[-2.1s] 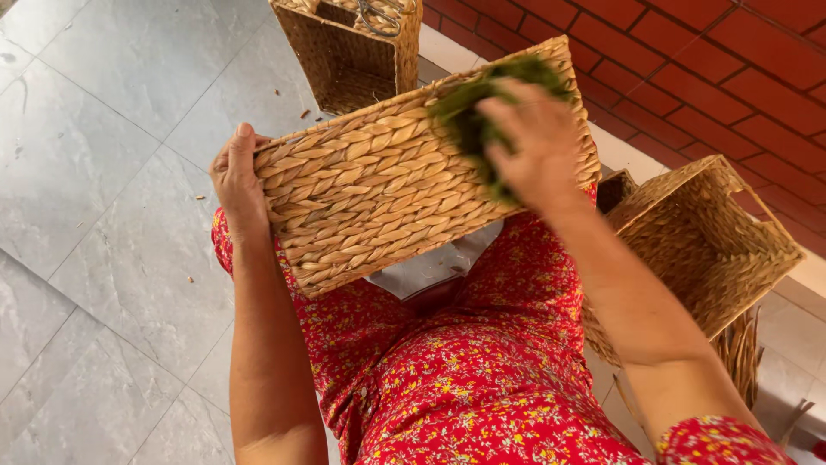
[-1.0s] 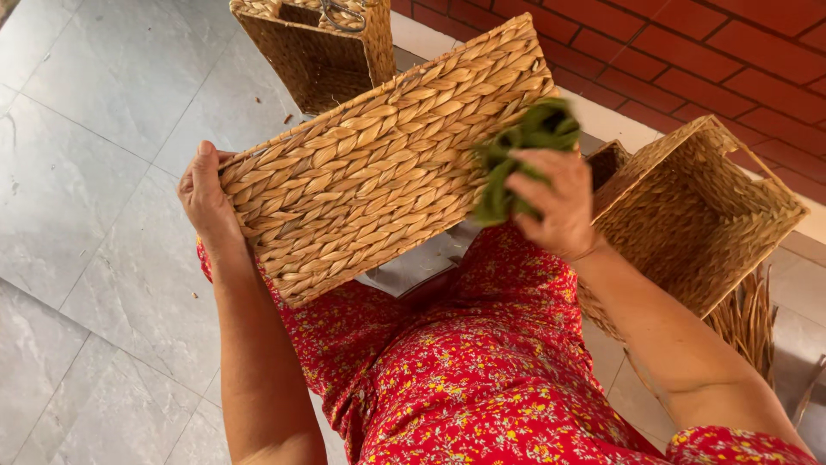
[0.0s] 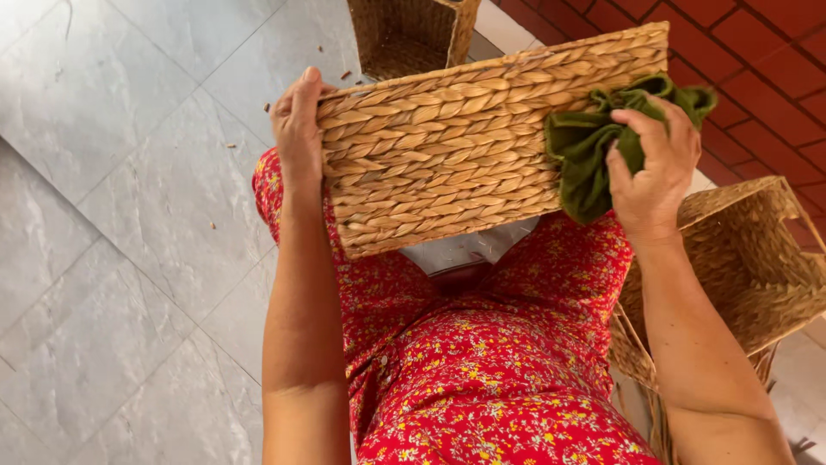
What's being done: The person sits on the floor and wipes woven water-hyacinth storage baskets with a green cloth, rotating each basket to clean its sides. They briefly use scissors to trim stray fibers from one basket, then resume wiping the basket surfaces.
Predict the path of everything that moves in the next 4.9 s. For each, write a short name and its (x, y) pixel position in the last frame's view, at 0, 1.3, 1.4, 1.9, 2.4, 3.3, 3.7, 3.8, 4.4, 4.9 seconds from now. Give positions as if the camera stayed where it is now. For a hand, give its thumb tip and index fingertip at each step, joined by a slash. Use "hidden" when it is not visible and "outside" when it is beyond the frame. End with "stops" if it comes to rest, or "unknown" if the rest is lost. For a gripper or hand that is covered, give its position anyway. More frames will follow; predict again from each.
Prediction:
large rectangular woven basket: (490, 146) (469, 145) (470, 143) (467, 145) (471, 144) (462, 143) (464, 134) (468, 135) (460, 119) (456, 100)
green cloth: (613, 142) (553, 76) (489, 80) (565, 88) (545, 151) (596, 155) (362, 222) (386, 214) (638, 156) (628, 126)
left hand: (305, 69)/(323, 94) (289, 63)/(309, 88) (287, 61)/(309, 87) (292, 64)/(313, 93) (288, 68)/(308, 97) (283, 65)/(301, 95) (274, 71)/(294, 102) (276, 71)/(297, 100) (269, 108)/(298, 94) (256, 155)/(295, 124)
right hand: (598, 150)/(603, 121) (478, 111)/(489, 68) (404, 143)/(411, 102) (537, 107)/(537, 82) (501, 156)/(498, 144) (542, 179)/(538, 164) (346, 282)/(321, 272) (384, 270)/(357, 260) (631, 159)/(668, 112) (640, 114)/(659, 72)

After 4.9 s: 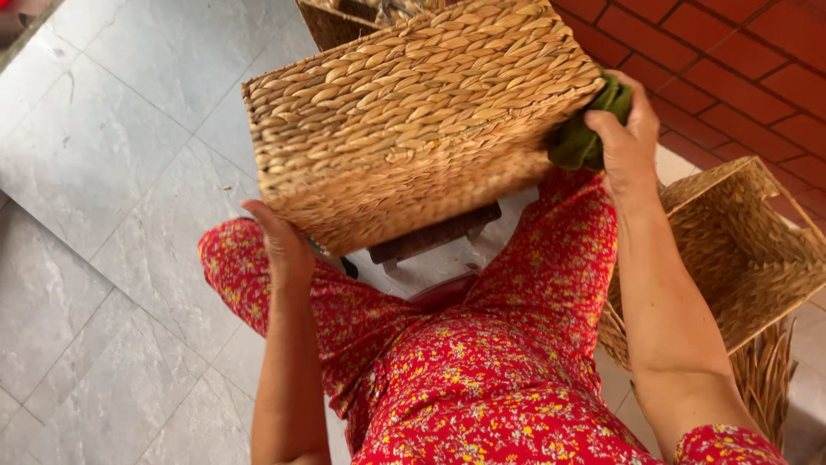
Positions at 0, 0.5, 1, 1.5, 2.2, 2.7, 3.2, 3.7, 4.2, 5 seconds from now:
large rectangular woven basket: (419, 123) (413, 152) (413, 143) stops
green cloth: (587, 127) (565, 107) (319, 126) (517, 47) (393, 106) (399, 143) (463, 127) (355, 210) (508, 185) (408, 208)
left hand: (239, 196)/(276, 163) (234, 118)/(237, 94) (231, 104)/(258, 91) (235, 107)/(263, 97) (232, 109)/(260, 97) (230, 108)/(244, 85) (244, 110)/(256, 93) (236, 111)/(250, 91) (239, 116)/(246, 98) (235, 115)/(244, 98)
right hand: (595, 114)/(608, 73) (572, 79)/(579, 54) (316, 175)/(287, 129) (505, 89)/(504, 57) (403, 151)/(379, 116) (384, 188)/(366, 165) (464, 164)/(457, 135) (355, 256)/(331, 234) (508, 215)/(495, 192) (409, 249)/(393, 232)

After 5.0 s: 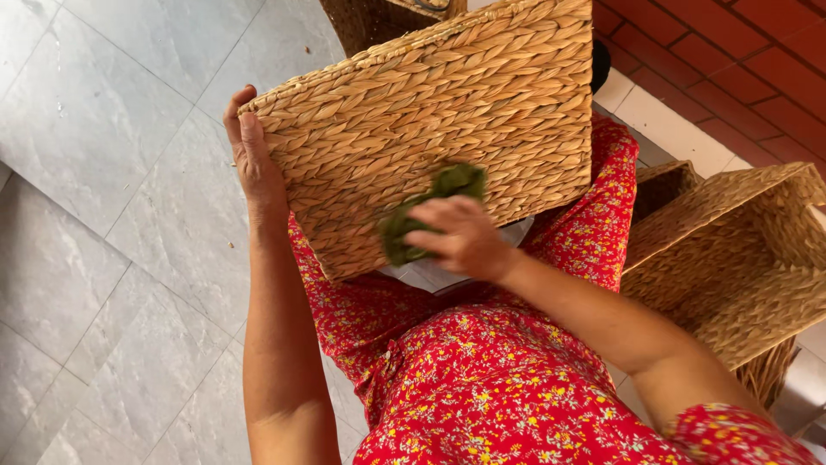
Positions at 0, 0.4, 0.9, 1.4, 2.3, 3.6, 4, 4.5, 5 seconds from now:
green cloth: (430, 209) (539, 170) (425, 196) (483, 154) (410, 121) (348, 101) (478, 44) (341, 126) (563, 64)
left hand: (243, 116)/(251, 91) (249, 114)/(253, 87) (272, 134)/(245, 101) (293, 182)/(276, 150) (291, 183)/(273, 148) (201, 74)/(283, 74) (227, 61)/(291, 76) (236, 57)/(288, 72) (265, 59)/(293, 70)
right hand: (430, 250)/(415, 237) (497, 200)/(507, 179) (433, 232)/(418, 217) (443, 183)/(451, 166) (379, 167)/(372, 142) (338, 157)/(319, 132) (469, 81)/(462, 50) (338, 187)/(318, 164) (542, 110)/(531, 81)

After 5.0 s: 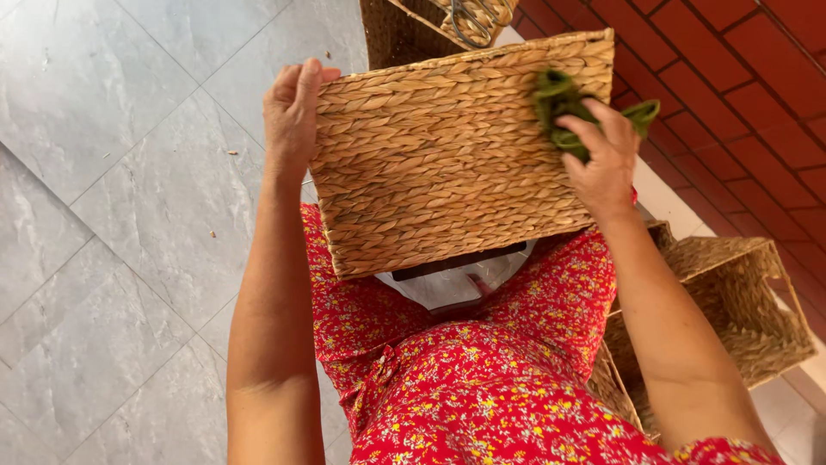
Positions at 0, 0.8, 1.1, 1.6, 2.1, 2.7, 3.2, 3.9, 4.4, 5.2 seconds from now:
green cloth: (581, 116) (433, 201) (557, 196) (359, 241) (567, 188) (417, 186) (482, 141) (587, 71) (365, 112) (385, 139)
left hand: (315, 57)/(335, 73) (314, 75)/(324, 85) (323, 70)/(331, 75) (309, 74)/(317, 65) (304, 70)/(318, 77) (301, 73)/(315, 79) (306, 75)/(318, 82) (288, 68)/(325, 77) (285, 66)/(319, 73) (300, 55)/(327, 62)
right hand: (555, 153)/(550, 126) (453, 240)/(430, 232) (555, 217)/(548, 210) (360, 308)/(337, 288) (546, 213)/(556, 201) (416, 218)/(407, 209) (431, 180)/(436, 156) (567, 91)/(585, 59) (355, 154)/(324, 120) (367, 189)/(337, 157)

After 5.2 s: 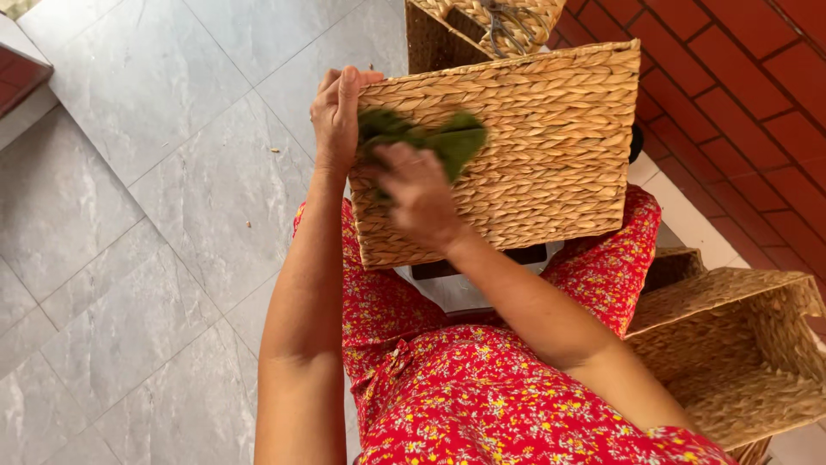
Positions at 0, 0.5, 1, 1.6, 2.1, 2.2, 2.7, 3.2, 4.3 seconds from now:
large rectangular woven basket: (493, 155) (495, 160) (506, 168) (509, 168) (508, 169) (506, 168) (507, 167) (503, 167) (494, 166)
green cloth: (419, 145) (609, 112) (401, 203) (597, 188) (435, 209) (400, 220) (589, 211) (408, 225) (403, 200)
left hand: (350, 63)/(373, 71) (365, 71)/(381, 75) (377, 80)/(384, 78) (389, 85)/(392, 80) (386, 82)/(384, 78) (384, 84)/(383, 82) (387, 88)/(385, 86) (381, 82)/(378, 82) (368, 93)/(373, 91)
right hand: (398, 190)/(373, 158) (598, 158)/(598, 130) (397, 250)/(370, 228) (593, 223)/(582, 197) (433, 258)/(405, 242) (405, 273)/(374, 254) (580, 240)/(575, 216) (408, 269)/(380, 252) (397, 249)/(371, 222)

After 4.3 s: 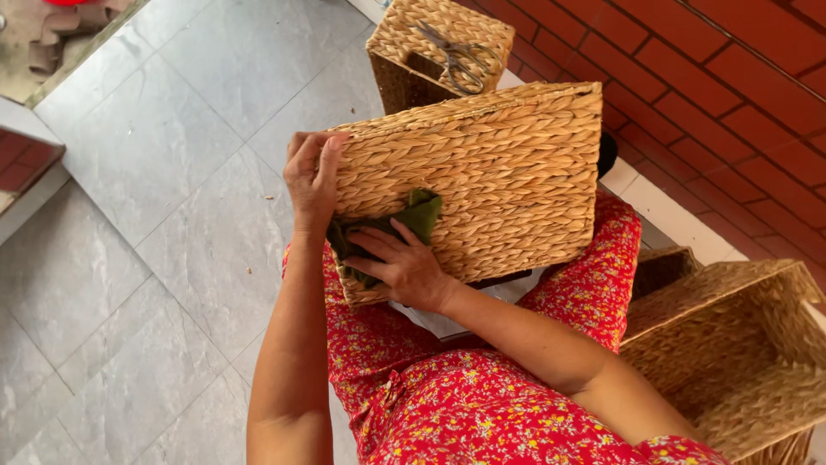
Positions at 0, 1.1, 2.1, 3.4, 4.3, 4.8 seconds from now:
green cloth: (385, 232) (415, 182) (438, 233) (569, 174) (571, 119) (393, 223)
left hand: (337, 140)/(343, 137) (329, 145)/(346, 143) (334, 147)/(347, 143) (337, 145)/(350, 141) (318, 144)/(344, 141) (313, 150)/(336, 148)
right hand: (384, 280)/(355, 257) (428, 210)/(402, 198) (454, 267)/(429, 255) (554, 197)/(562, 164) (561, 148)/(559, 119) (406, 271)/(384, 260)

